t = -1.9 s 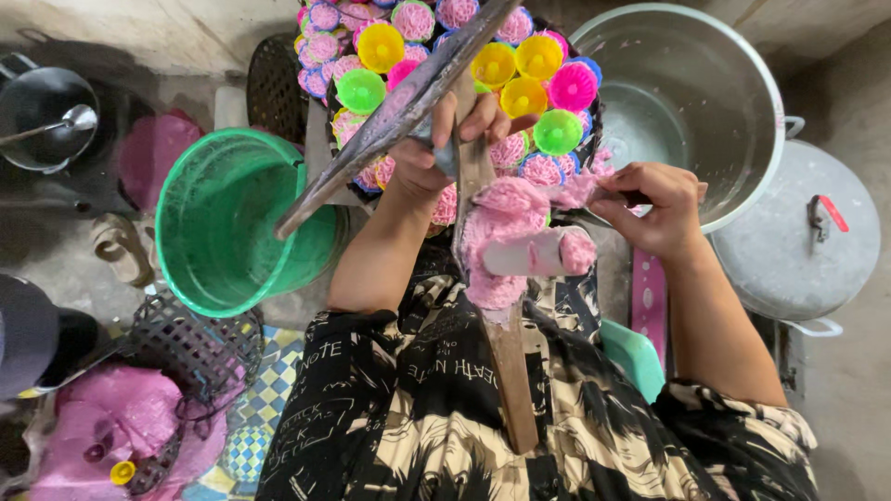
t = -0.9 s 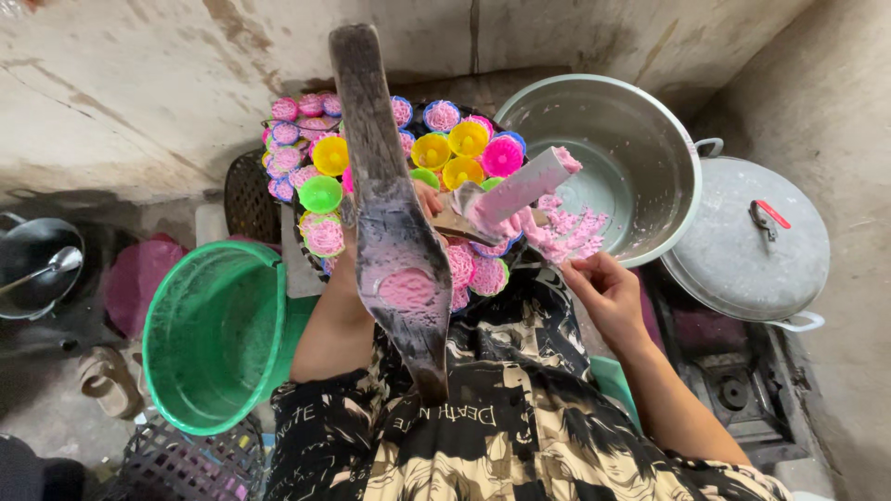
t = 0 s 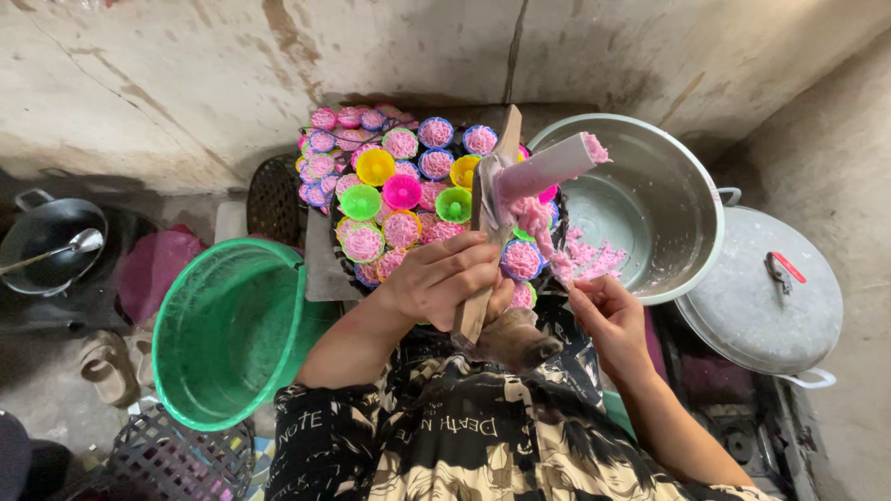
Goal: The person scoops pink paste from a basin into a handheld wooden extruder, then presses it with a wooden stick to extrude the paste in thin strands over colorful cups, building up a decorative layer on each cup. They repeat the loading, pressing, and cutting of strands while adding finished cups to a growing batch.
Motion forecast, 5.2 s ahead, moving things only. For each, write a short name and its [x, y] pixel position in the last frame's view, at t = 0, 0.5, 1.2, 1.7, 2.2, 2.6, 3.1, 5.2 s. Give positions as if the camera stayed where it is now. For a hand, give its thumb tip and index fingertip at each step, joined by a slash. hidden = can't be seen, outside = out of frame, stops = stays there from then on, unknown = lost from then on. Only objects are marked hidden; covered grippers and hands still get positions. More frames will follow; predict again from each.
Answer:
wooden extruder handle with metal barrel: [512, 338] [389, 314] [416, 240] [483, 225] [490, 219] [546, 251] [516, 179] [560, 175]
wooden-handled plunger with white rod: [497, 191] [435, 182] [605, 264] [577, 211] [535, 207] [638, 186] [562, 140] [600, 149]
flat wooden spatula stick: [560, 264] [648, 223] hidden hidden hidden hidden [599, 282] [599, 282]
left hand: [501, 268]/[501, 287] [432, 253]/[397, 245] [452, 243]/[443, 160] [480, 248]/[476, 213] [488, 238]/[486, 214] [423, 136]/[449, 10] [412, 56]/[465, 35] [461, 66]/[489, 93]
right hand: [574, 294]/[574, 290] [654, 247]/[660, 246] [688, 301]/[600, 252] [549, 274]/[585, 169] [521, 280]/[539, 159] [676, 293]/[569, 290] [623, 169]/[581, 211] [678, 175]/[641, 217]

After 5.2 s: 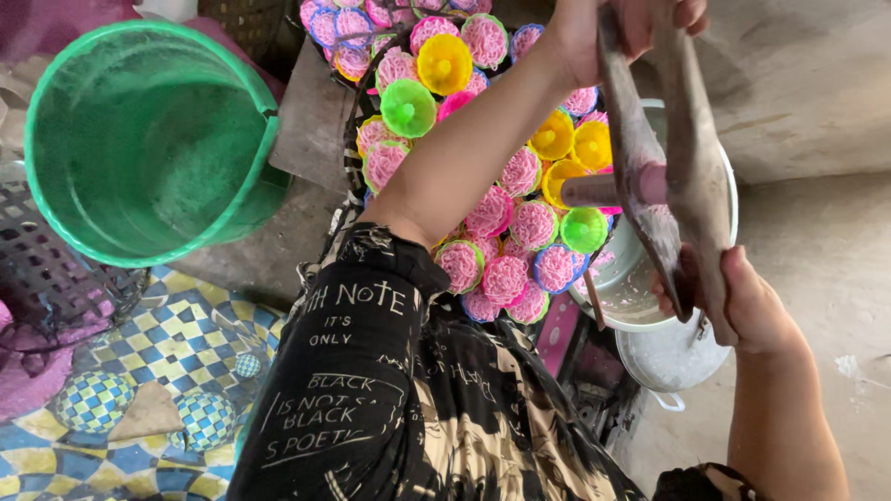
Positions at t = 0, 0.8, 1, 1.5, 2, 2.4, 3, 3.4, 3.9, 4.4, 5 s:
wooden extruder handle with metal barrel: [635, 184] [606, 191] [595, 190] [595, 194] [642, 157] [720, 274] [659, 365] [535, 304] [523, 287] [467, 320] [452, 341]
wooden-handled plunger with white rod: [696, 184] [650, 180] [637, 184] [634, 192] [684, 159] [746, 302] [769, 367] [789, 424] [627, 286] [555, 279] [544, 287]
flat wooden spatula stick: [593, 296] [593, 296] [593, 296] [593, 296] [593, 296] [593, 296] [593, 296] [593, 296] [538, 277] [547, 266] [578, 308]
left hand: outside/[629, 42] outside/[610, 34] outside/[602, 29] outside/[603, 33] [628, 132]/[684, 89] [668, 280]/[668, 267] [616, 355]/[616, 349] [560, 332]/[584, 311] [565, 292]/[580, 264] [499, 309]/[509, 278] [479, 324]/[495, 295]
right hand: [740, 248]/[670, 257] [685, 248]/[659, 271] [670, 250]/[648, 271] [665, 258]/[643, 274] [668, 258]/[630, 254] [746, 279]/[776, 249] unknown

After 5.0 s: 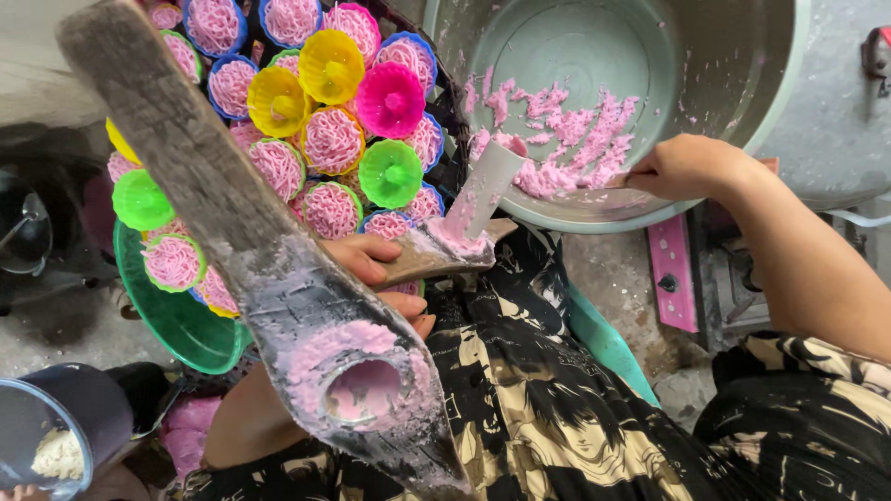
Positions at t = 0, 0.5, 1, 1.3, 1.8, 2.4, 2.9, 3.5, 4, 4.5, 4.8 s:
wooden extruder handle with metal barrel: [348, 369] [348, 365] [381, 352] [379, 345] [406, 324] [412, 305] [394, 309] [468, 166] [559, 78] outside [522, 1]
wooden-handled plunger with white rod: [454, 239] [447, 226] [454, 226] [455, 224] [460, 229] [459, 226] [455, 229] [515, 133] [510, 203] [512, 164] [514, 172]
flat wooden spatula stick: [629, 178] [591, 192] [580, 173] [578, 176] [596, 150] [614, 142] [555, 153] [800, 48] [852, 75] outside outside
left hand: [382, 330]/[391, 287] [409, 322]/[392, 279] [274, 258]/[395, 244] [282, 248]/[393, 235] [432, 301]/[409, 252] [445, 295]/[421, 253] [422, 282]/[402, 241] [471, 187]/[449, 117] [556, 116]/[549, 51] [512, 33]/outside [521, 52]/[510, 5]
right hand: [630, 186]/[630, 182] [588, 192]/[590, 190] [576, 180]/[577, 175] [574, 179]/[574, 175] [585, 156]/[590, 155] [599, 145]/[615, 141] [541, 157]/[552, 157] [831, 115]/[771, 102] [890, 118]/outside outside outside

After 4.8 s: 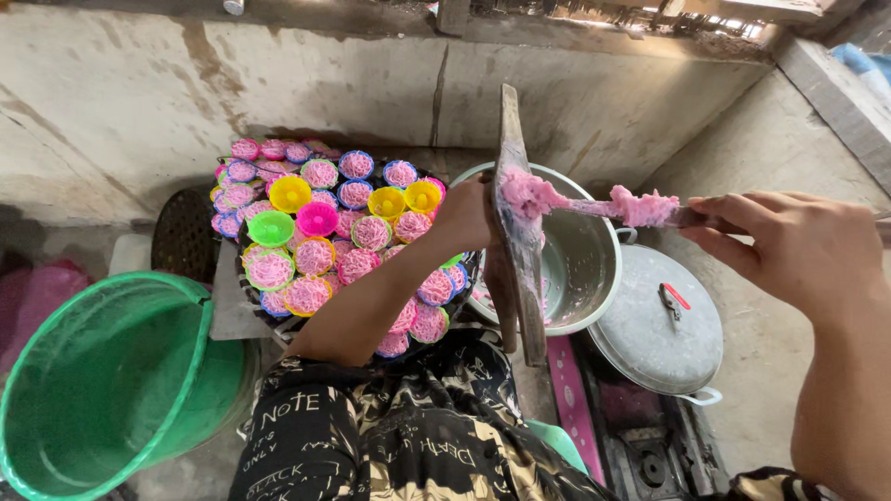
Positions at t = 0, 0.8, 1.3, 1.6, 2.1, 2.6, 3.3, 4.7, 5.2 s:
wooden extruder handle with metal barrel: [518, 199] [527, 216] [539, 234] [530, 212] [513, 215] [500, 231] [335, 146] [433, 281] [455, 238]
wooden-handled plunger with white rod: [500, 285] [501, 297] [503, 310] [511, 289] [504, 302] [519, 294] [469, 237] [480, 269] [506, 225]
flat wooden spatula stick: [675, 216] [658, 204] [662, 241] [667, 209] [600, 258] [584, 270] [581, 286] hidden hidden
left hand: [515, 219]/[510, 200] [514, 232]/[512, 212] [534, 249]/[527, 227] [522, 228]/[518, 206] [503, 229]/[501, 214] [498, 238]/[497, 226] [393, 169]/[393, 150] [427, 293]/[415, 275] [451, 245]/[457, 192]
right hand: [682, 224]/[697, 209] [684, 216]/[699, 203] [605, 243]/[585, 233] [655, 221]/[671, 212] [586, 264]/[606, 259] [577, 277]/[590, 266] [583, 286]/[596, 277] [453, 342]/[478, 238] [547, 286]/[477, 282]

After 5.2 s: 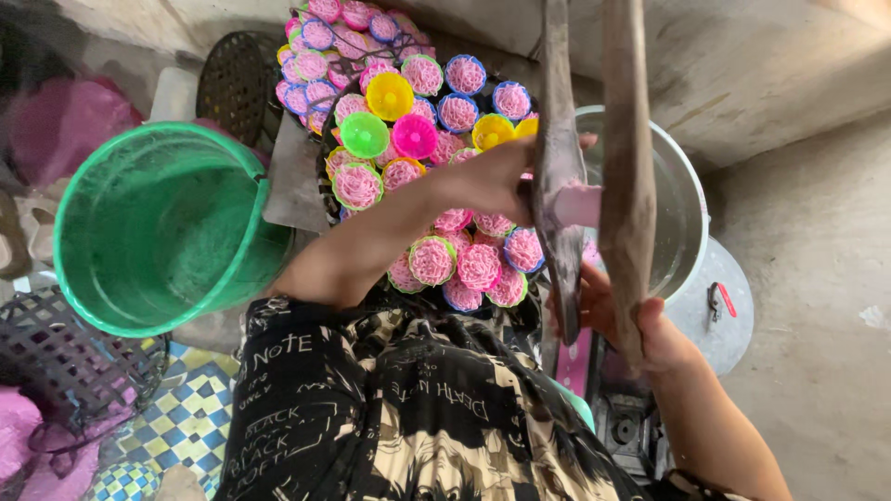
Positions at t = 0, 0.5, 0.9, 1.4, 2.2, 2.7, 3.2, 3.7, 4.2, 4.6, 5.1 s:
wooden extruder handle with metal barrel: [560, 202] [609, 207] [586, 215] [587, 208] [582, 217] [605, 174] [571, 162] [588, 167] [588, 147] [625, 166] [671, 187]
wooden-handled plunger with white rod: [628, 209] [684, 199] [642, 207] [633, 203] [626, 209] [644, 167] [606, 157] [620, 167] [621, 147] [659, 174] [702, 195]
left hand: [550, 207]/[576, 146] [582, 7]/[627, 45] [539, 38]/[563, 69] [542, 38]/[562, 67] [540, 51]/[560, 79] unknown
right hand: [662, 300]/[562, 252] [732, 260]/[633, 282] [687, 268]/[641, 284] [676, 263]/[654, 283] [668, 280]/[634, 297] [684, 220]/[658, 248] [641, 211]/[627, 227] [651, 223]/[638, 241] [632, 212]/[615, 228] [664, 241]/[639, 258] [722, 218]/[715, 193]

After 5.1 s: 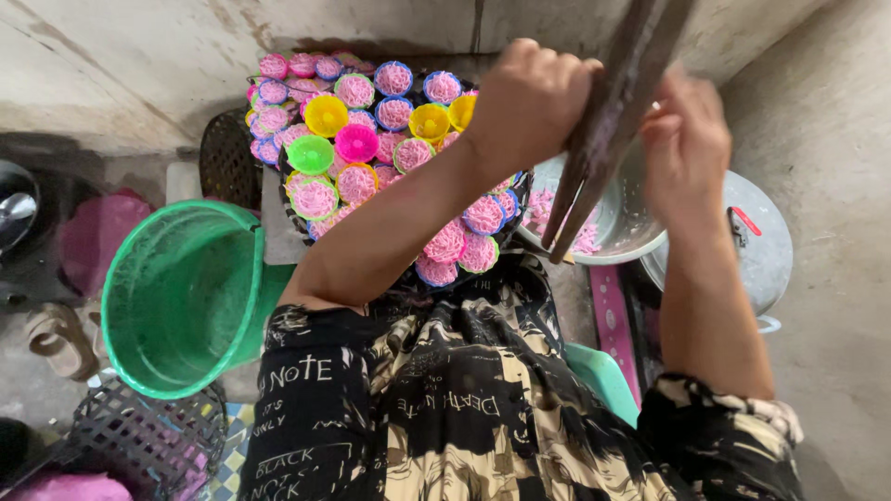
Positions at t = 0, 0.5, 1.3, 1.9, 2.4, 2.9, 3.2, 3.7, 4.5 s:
wooden extruder handle with metal barrel: [599, 111] [569, 265] [293, 209] [458, 260] [473, 247] [475, 236] [481, 240] [480, 231] [579, 207]
wooden-handled plunger with white rod: [629, 109] [657, 235] [492, 171] [525, 212] [532, 211] [531, 200] [534, 203] [532, 202] [540, 264]
flat wooden spatula stick: [560, 243] [560, 243] [560, 243] [571, 250] [546, 259] [559, 273] [536, 258] [587, 235] [706, 168]
left hand: [587, 101]/[575, 86] [526, 264]/[528, 252] [372, 189]/[349, 159] [478, 240]/[479, 198] [496, 227]/[491, 189] [493, 221]/[483, 185] [496, 219]/[485, 187] [478, 210]/[488, 192] [568, 213]/[572, 177]
right hand: [641, 119]/[641, 103] [609, 249]/[645, 171] [552, 213]/[559, 193] [574, 257]/[560, 253] [538, 261]/[535, 261] [548, 272]/[554, 276] [528, 259]/[528, 261] [589, 238]/[583, 242] [727, 178]/[721, 156]

